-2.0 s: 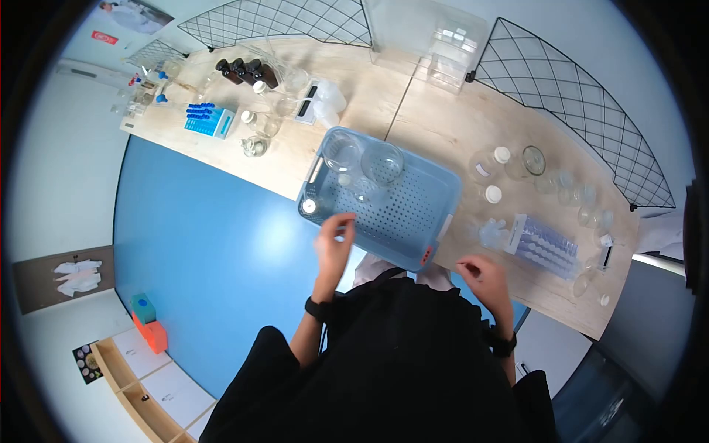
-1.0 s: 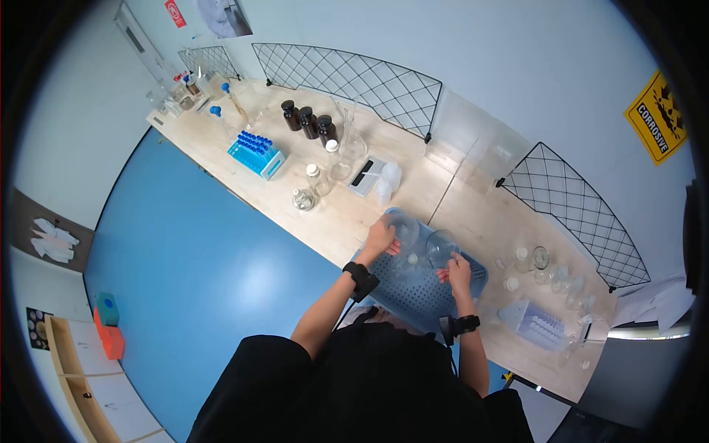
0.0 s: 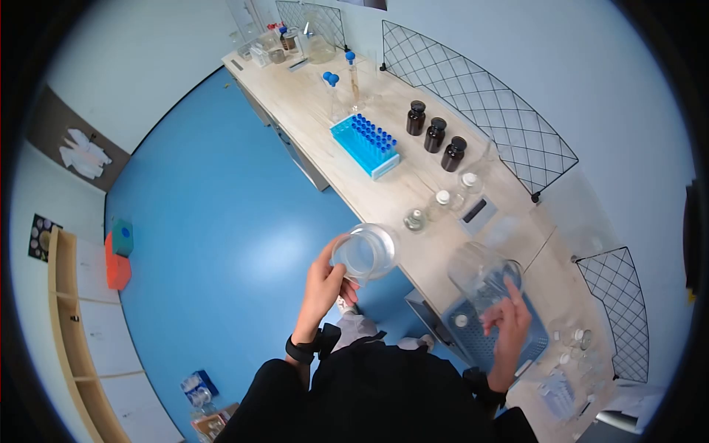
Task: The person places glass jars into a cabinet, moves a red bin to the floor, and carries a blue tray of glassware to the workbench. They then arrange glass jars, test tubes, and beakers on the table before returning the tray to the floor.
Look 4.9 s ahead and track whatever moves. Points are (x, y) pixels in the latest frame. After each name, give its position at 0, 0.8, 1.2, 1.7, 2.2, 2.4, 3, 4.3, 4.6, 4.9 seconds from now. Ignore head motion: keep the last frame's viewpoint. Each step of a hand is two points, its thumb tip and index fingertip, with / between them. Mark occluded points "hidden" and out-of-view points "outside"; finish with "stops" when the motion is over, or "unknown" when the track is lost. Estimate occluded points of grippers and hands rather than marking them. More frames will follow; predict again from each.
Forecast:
clear glass jar with lid: (367, 251) (311, 119) (363, 70) (388, 91) (395, 99) stops
large glass beaker: (485, 277) (392, 165) (409, 125) (412, 155) (402, 162) (399, 162) (379, 175) (459, 250) (456, 249) (453, 254)
left hand: (340, 270)/(347, 238) (284, 125)/(298, 110) (349, 69)/(359, 62) (378, 88)/(383, 85) (388, 95)/(390, 93) (392, 95)/(391, 93) (383, 117)/(393, 121) (400, 196)/(407, 196) (387, 205)/(397, 200) (399, 223)/(418, 205)
right hand: (505, 298)/(505, 280) (406, 175)/(402, 175) (422, 136)/(426, 134) (417, 169)/(426, 173) (403, 174)/(413, 181) (398, 174)/(409, 181) (377, 188)/(387, 192) (448, 260)/(460, 268) (447, 258)/(461, 267) (448, 262)/(460, 273)

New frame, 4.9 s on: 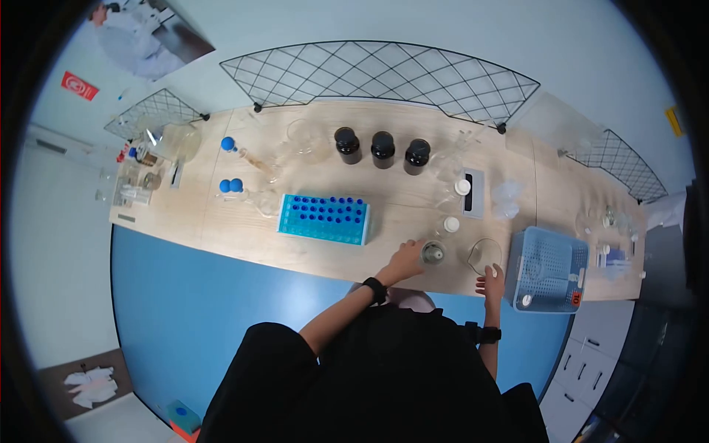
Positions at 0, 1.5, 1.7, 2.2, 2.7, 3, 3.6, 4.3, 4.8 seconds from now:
large glass beaker: (483, 256) (483, 262) (483, 262) (478, 261) (471, 285) (347, 269) (239, 247) (253, 234) (252, 231)
left hand: (422, 270)/(423, 239) (445, 263)/(431, 223) (444, 264)/(432, 225) (442, 267)/(434, 237) (424, 267)/(421, 248) (331, 259)/(341, 249) (230, 260)/(232, 246) (248, 245)/(244, 238) (257, 268)/(250, 260)
right hand: (484, 267)/(495, 261) (470, 276)/(500, 241) (471, 275)/(498, 240) (471, 276)/(494, 241) (467, 303)/(484, 259) (361, 286)/(341, 233) (262, 259)/(248, 229) (366, 244)/(376, 242) (380, 234)/(383, 238)

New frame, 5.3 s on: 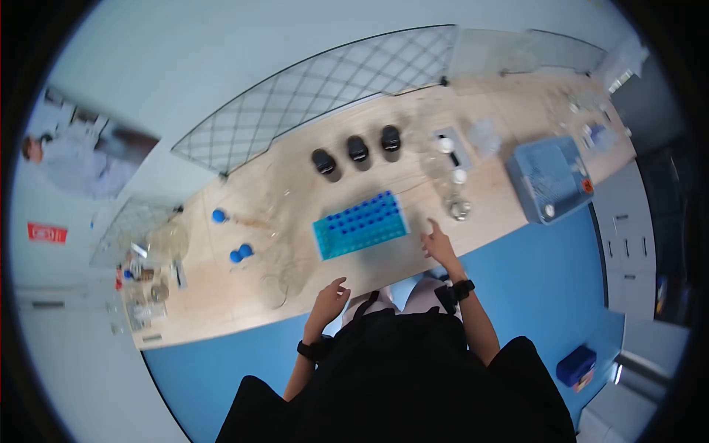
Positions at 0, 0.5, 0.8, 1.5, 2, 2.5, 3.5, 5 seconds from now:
small glass bottle with white cap: (548, 210) (548, 210) (548, 210) (545, 212) (545, 208) (573, 188) (456, 418) (159, 329)
glass volumetric flask: (549, 179) (549, 179) (549, 179) (550, 179) (571, 166) (603, 169) (464, 366) (157, 298)
left hand: (349, 292)/(344, 278) (518, 251)/(521, 233) (545, 228)/(542, 208) (548, 221)/(538, 205) (545, 217)/(539, 203) (571, 196)/(566, 187) (460, 406)/(447, 416) (164, 327)/(159, 326)
right hand: (424, 233)/(430, 220) (540, 290)/(539, 284) (575, 260)/(573, 254) (559, 181)/(556, 170) (582, 165)/(578, 158) (610, 160)/(608, 156) (465, 369)/(458, 364) (155, 297)/(155, 293)

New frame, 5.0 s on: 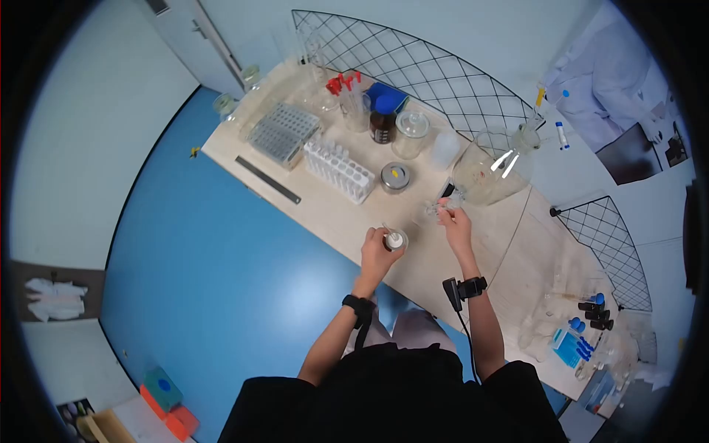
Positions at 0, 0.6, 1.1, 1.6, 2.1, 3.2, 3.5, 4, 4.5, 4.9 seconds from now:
small glass bottle with white cap: (394, 240) (400, 215) (406, 216) (409, 227) (515, 347) (576, 392) (576, 389) (580, 389) (580, 389) hidden
glass volumetric flask: (436, 209) (425, 184) (428, 185) (428, 185) hidden hidden hidden hidden hidden hidden
blue perforated plastic tray: (598, 392) (598, 392) (598, 392) (598, 392) (598, 392) (598, 392) (598, 392) (598, 392) (595, 393) (592, 409)
left hand: (402, 247)/(391, 234) (409, 223)/(395, 211) (415, 227)/(402, 210) (416, 238)/(411, 222) (505, 354)/(508, 331) (569, 398)/(575, 387) (571, 392)/(576, 382) (566, 397)/(563, 385) (586, 394)/(584, 383) (589, 396)/(590, 388)
right hand: (440, 209)/(440, 202) (429, 182)/(432, 177) (433, 200)/(442, 185) (433, 259)/(438, 247) (501, 356)/(517, 341) (555, 423)/(556, 420) (561, 419)/(562, 416) (571, 429)/(571, 425) (580, 427)/(579, 425) (584, 424)/(581, 425)

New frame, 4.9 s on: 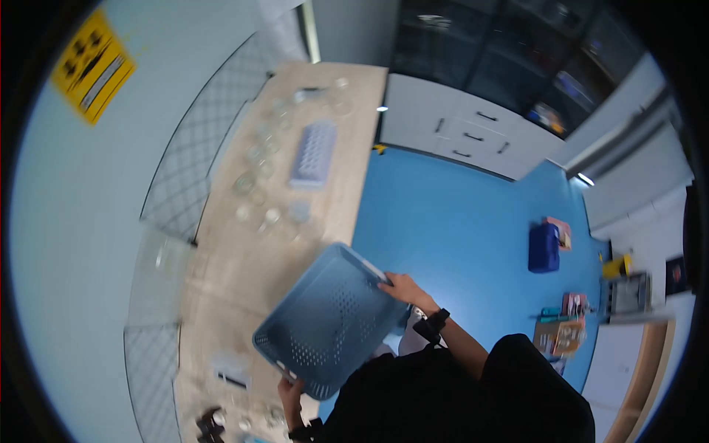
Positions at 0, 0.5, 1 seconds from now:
blue perforated plastic tray: (331, 320) (442, 284) (530, 347)
left hand: (301, 378)/(290, 363) (388, 293)/(388, 278) (528, 305)/(535, 300)
right hand: (378, 284)/(384, 275) (484, 309)/(483, 314) (511, 390)/(512, 389)

